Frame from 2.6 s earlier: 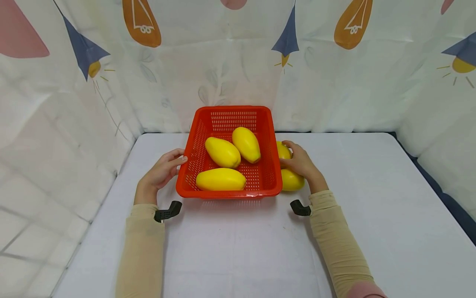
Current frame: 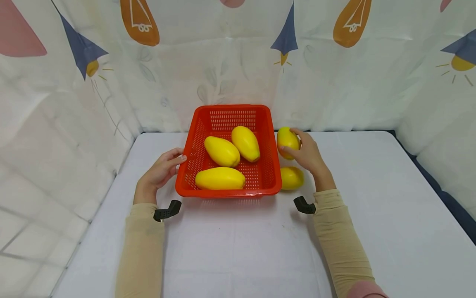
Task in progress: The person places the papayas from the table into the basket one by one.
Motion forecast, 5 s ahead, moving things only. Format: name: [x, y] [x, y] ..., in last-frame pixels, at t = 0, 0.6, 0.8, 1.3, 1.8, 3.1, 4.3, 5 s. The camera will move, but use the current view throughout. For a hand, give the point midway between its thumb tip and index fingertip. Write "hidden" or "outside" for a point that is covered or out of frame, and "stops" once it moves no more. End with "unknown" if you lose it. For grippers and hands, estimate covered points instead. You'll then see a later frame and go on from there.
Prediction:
yellow papaya: [288, 142] [288, 139] [288, 139] [288, 138] [286, 137] [274, 139] [260, 147] [259, 149]
right hand: [280, 137] [280, 134] [280, 134] [280, 133] [278, 131] [265, 135] [249, 145] [247, 147]

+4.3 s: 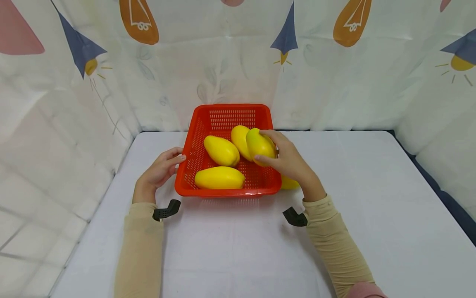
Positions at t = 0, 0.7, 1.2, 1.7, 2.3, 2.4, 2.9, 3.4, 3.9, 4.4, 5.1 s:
yellow papaya: [260, 147] [259, 148] [257, 150] [254, 152] [250, 155] [250, 155] [249, 157] [252, 171] stops
right hand: [249, 144] [247, 147] [245, 148] [241, 151] [238, 154] [237, 155] [236, 158] [237, 158] [239, 157] [241, 156] [244, 153]

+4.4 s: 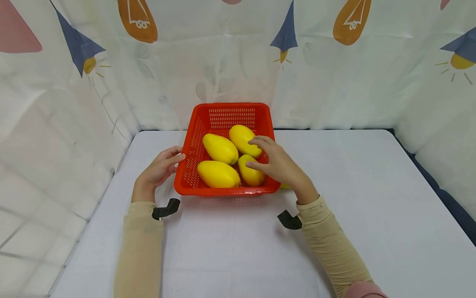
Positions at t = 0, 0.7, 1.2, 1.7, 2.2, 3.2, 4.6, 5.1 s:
right hand: [240, 155] [243, 152] [247, 149] [252, 146] [255, 143] [265, 147] [279, 159] [280, 167]

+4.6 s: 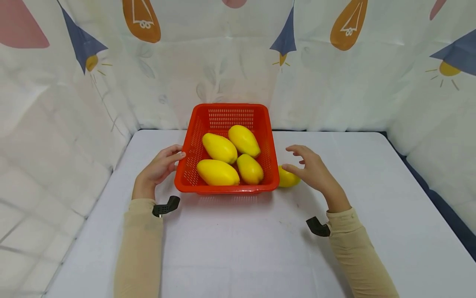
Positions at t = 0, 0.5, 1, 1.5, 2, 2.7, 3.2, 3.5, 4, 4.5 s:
yellow papaya: [287, 176] [287, 176] [287, 176] [286, 175] [286, 174] [288, 171] [291, 168] [292, 167] [295, 163] [296, 159]
right hand: [278, 159] [278, 166] [276, 170] [276, 174] [277, 174] [281, 171] [285, 168] [287, 166] [289, 162] [291, 159]

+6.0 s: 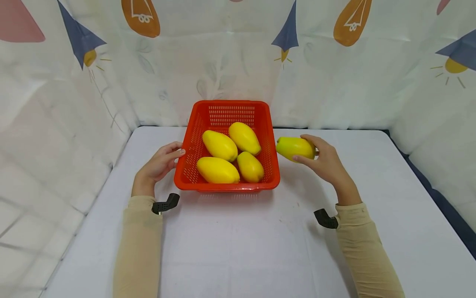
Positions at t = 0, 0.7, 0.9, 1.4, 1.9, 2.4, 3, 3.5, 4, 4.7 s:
yellow papaya: [295, 149] [292, 145] [290, 145] [285, 141] [280, 137] [276, 134] [269, 131] [263, 128] [260, 126] [257, 121]
right hand: [291, 146] [287, 143] [286, 142] [281, 139] [275, 135] [272, 131] [264, 129] [258, 126] [255, 124] [252, 119]

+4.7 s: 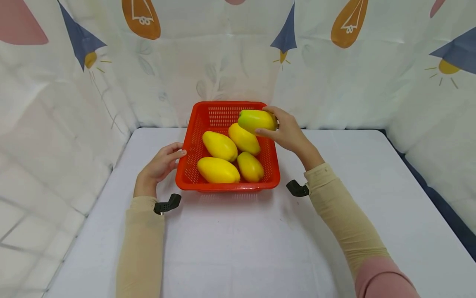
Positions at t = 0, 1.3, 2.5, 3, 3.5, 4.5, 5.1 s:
yellow papaya: [257, 122] [250, 114] [242, 116] [235, 117] [231, 118] [222, 125] [222, 128]
right hand: [252, 119] [244, 111] [236, 112] [229, 114] [225, 115] [217, 120] [220, 116]

